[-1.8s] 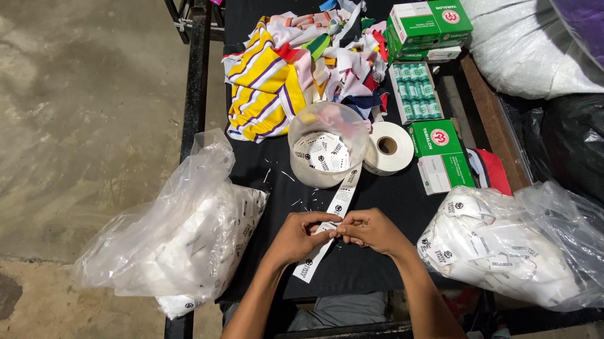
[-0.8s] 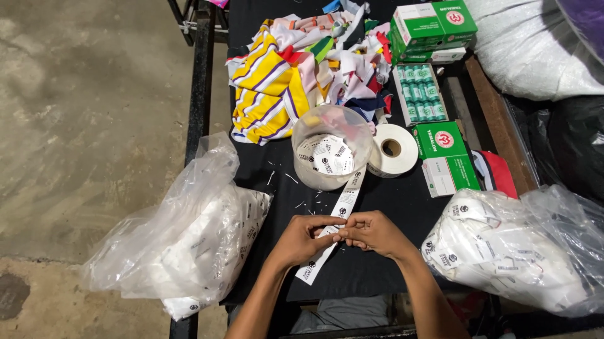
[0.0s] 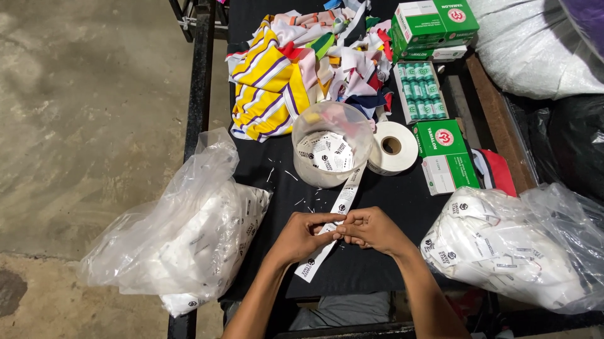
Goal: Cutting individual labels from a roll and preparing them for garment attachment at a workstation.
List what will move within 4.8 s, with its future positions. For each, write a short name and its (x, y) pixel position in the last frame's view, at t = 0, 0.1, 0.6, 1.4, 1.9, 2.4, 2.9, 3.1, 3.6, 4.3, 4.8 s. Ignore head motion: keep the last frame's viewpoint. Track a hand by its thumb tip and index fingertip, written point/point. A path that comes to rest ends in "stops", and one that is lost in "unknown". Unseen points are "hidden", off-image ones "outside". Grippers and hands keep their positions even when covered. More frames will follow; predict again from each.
long printed label strip: (340, 211) (339, 211) (340, 211) (338, 210) (340, 211) (344, 209) (344, 209) (344, 209) (344, 209) (344, 209) (352, 208)
short white printed label: hidden hidden hidden hidden hidden (314, 255) (321, 237) (323, 236) (344, 167) (331, 151) (331, 151)
red and green thread snips: hidden hidden hidden hidden hidden (371, 219) (364, 237) stops
left hand: (336, 238)/(342, 219) (334, 237)/(341, 218) (333, 237)/(340, 217) (335, 237)/(343, 217) (334, 238)/(343, 217) (332, 235)/(335, 204) (324, 213)/(324, 201) (325, 213)/(325, 201) (310, 204)/(315, 194) (332, 224)/(333, 222) (337, 226)/(340, 221)
right hand: (338, 230)/(341, 235) (337, 231)/(341, 235) (338, 229)/(342, 235) (338, 229)/(343, 235) (338, 230)/(343, 235) (354, 221)/(355, 213) (341, 222)/(341, 220) (331, 228)/(341, 229) (355, 165)/(356, 152) (344, 133)/(330, 129) (359, 193)/(356, 190)

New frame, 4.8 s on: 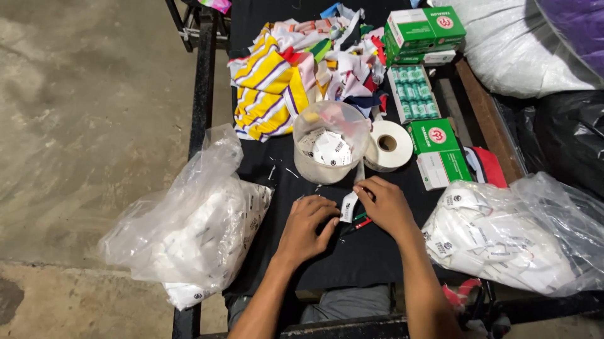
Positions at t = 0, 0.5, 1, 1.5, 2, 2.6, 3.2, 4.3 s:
long printed label strip: (351, 201) (340, 203) (339, 207) (339, 215) (326, 207) (326, 212) (332, 208) (324, 204)
red and green thread snips: (360, 222) (360, 222) (360, 222) (360, 222) (365, 221) (362, 238) (376, 199) hidden
left hand: (337, 219)/(339, 214) (329, 209)/(327, 194) (330, 218)/(332, 211) (328, 233)/(335, 235) (328, 231)/(328, 221) (327, 224)/(336, 208) (324, 214)/(333, 202) (322, 221)/(323, 204)
right hand: (357, 188)/(354, 186) (344, 209)/(333, 212) (365, 191)/(356, 184) (383, 180)/(390, 167) (366, 210)/(360, 203) (363, 247)/(356, 213) (365, 206)/(358, 195) (351, 218)/(343, 219)

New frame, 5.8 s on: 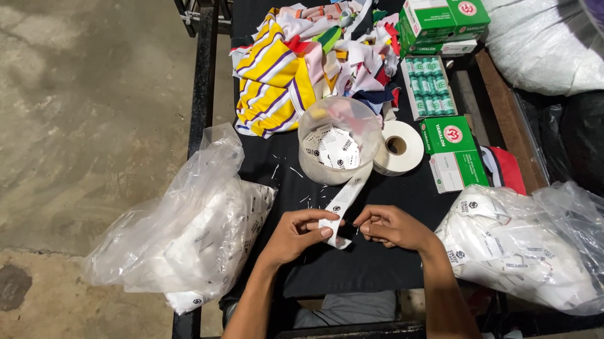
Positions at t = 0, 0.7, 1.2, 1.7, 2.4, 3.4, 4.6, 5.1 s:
right hand: (361, 228)/(355, 228) (355, 231)/(347, 228) (351, 228)/(346, 227) (350, 225)/(346, 227) stops

